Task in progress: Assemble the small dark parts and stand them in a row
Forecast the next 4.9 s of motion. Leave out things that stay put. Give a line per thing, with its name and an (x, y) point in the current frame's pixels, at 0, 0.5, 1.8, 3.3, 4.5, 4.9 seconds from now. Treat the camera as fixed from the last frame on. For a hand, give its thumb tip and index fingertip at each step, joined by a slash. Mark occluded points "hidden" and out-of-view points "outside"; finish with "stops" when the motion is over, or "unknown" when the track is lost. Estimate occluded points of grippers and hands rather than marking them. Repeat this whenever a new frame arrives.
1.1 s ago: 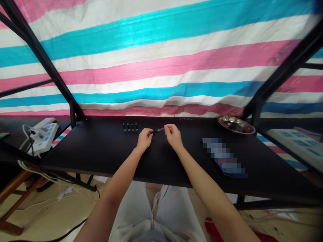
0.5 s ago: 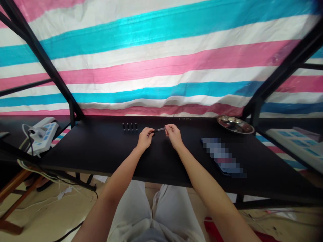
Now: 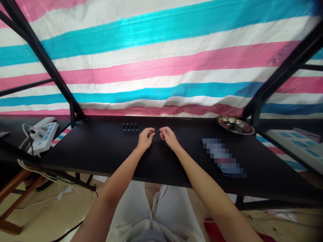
small dark cylinder with silver tip: (152, 132) (151, 132) (146, 129) (143, 127) stops
small dark cylinder with silver tip: (160, 131) (159, 130) (159, 130) (161, 130) (148, 127) (148, 127)
left hand: (154, 133)/(155, 130) (153, 133)/(154, 130) (146, 132)/(145, 132) (142, 133)/(141, 133) (156, 140)/(158, 139) (157, 143)/(159, 139)
right hand: (162, 128)/(160, 131) (160, 131)/(158, 132) (160, 134)/(160, 133) (158, 133)/(159, 133) (168, 133)/(167, 128) (193, 138)/(204, 130)

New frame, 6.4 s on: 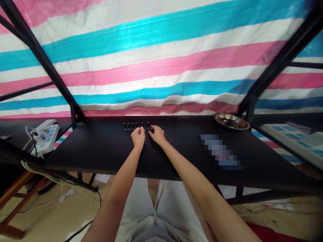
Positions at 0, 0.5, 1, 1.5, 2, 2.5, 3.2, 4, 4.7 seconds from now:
small dark cylinder with silver tip: (148, 126) (148, 124) (154, 128) (157, 130) (156, 131) (154, 130) (158, 130) (155, 135) (172, 117)
left hand: (142, 127)/(145, 131) (144, 126)/(147, 131) (152, 128)/(150, 127) (154, 131)/(154, 129) (153, 130)/(153, 129) (149, 127)/(149, 129) (151, 131)/(149, 130) (155, 137)/(157, 134) (165, 117)/(165, 117)
right hand: (149, 131)/(149, 127) (148, 128)/(148, 127) (157, 130)/(154, 127) (162, 129)/(159, 131) (160, 129)/(159, 136) (158, 131)/(158, 134) (161, 134)/(160, 134) (157, 137)/(155, 136) (171, 119)/(171, 119)

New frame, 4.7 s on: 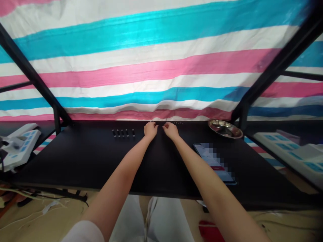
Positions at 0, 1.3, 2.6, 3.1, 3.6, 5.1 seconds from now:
small dark cylinder with silver tip: (133, 133) (133, 133) (134, 136) (134, 137) (137, 137) (140, 138)
left hand: (158, 125)/(157, 125) (155, 135)/(153, 135) (117, 137)/(122, 141) (129, 141)/(120, 131) (129, 137)/(122, 129) (136, 138)/(136, 138)
right hand: (164, 127)/(163, 127) (163, 131)/(165, 132) (138, 139)/(138, 140) (137, 139)/(137, 140) (137, 138)/(138, 138) (142, 138)/(143, 140)

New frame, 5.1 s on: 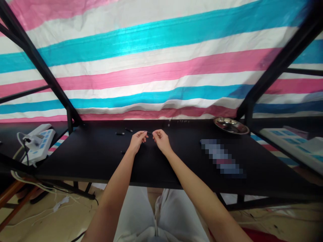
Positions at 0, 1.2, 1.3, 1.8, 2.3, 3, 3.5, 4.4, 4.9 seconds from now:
small dark cylinder with silver tip: (150, 133) (149, 136) (151, 136) (150, 136) (149, 138) (166, 127) (165, 124) (169, 125) (169, 125)
right hand: (153, 132)/(154, 134) (154, 140)/(153, 140) (156, 139)/(155, 139) (151, 139)/(149, 139) (149, 141)/(151, 144) (165, 129)/(165, 130) (163, 127)/(164, 128) (168, 127)/(169, 128) (168, 127)/(169, 127)

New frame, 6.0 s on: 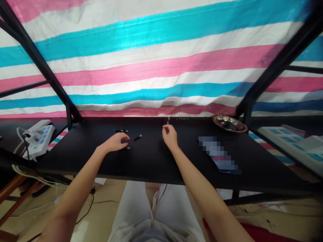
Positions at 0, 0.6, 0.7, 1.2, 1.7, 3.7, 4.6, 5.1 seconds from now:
small dark cylinder with silver tip: (126, 149) (149, 135) (155, 133) (154, 135) (155, 134) (151, 136) (164, 124) (168, 124)
left hand: (127, 144)/(130, 140) (144, 137)/(146, 136) (150, 135)/(153, 134) (153, 137)/(154, 135) (153, 137)/(153, 134) (149, 131)/(152, 131) (138, 128)/(141, 130) (136, 129)/(139, 130)
right hand: (165, 129)/(163, 127) (162, 130)/(161, 127) (161, 129)/(160, 128) (159, 131)/(156, 129) (162, 130)/(158, 128) (150, 138)/(151, 139) (162, 126)/(163, 127) (168, 127)/(168, 128)

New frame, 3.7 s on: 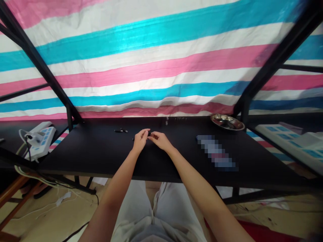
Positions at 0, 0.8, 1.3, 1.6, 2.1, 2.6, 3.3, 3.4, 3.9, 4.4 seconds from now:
small dark cylinder with silver tip: (149, 135) (163, 123) (166, 123) stops
small dark cylinder with silver tip: (133, 139) (133, 139) (133, 139) (133, 139) (137, 135) (146, 134) (149, 134) stops
left hand: (147, 131)/(150, 130) (137, 128)/(140, 130) (134, 129)/(137, 130) (134, 129)/(138, 130) (138, 136)/(138, 133) (146, 136)/(148, 134) (150, 134)/(151, 132) (150, 134)/(150, 132) (147, 131)/(147, 130) (150, 133)/(149, 131)
right hand: (148, 137)/(149, 139) (160, 126)/(161, 127) (166, 127)/(167, 128) (165, 126)/(166, 126) (167, 129)/(169, 127) (156, 131)/(156, 135) (155, 132)/(155, 136) (155, 132)/(155, 136) (155, 133)/(154, 133) (153, 135)/(151, 134)

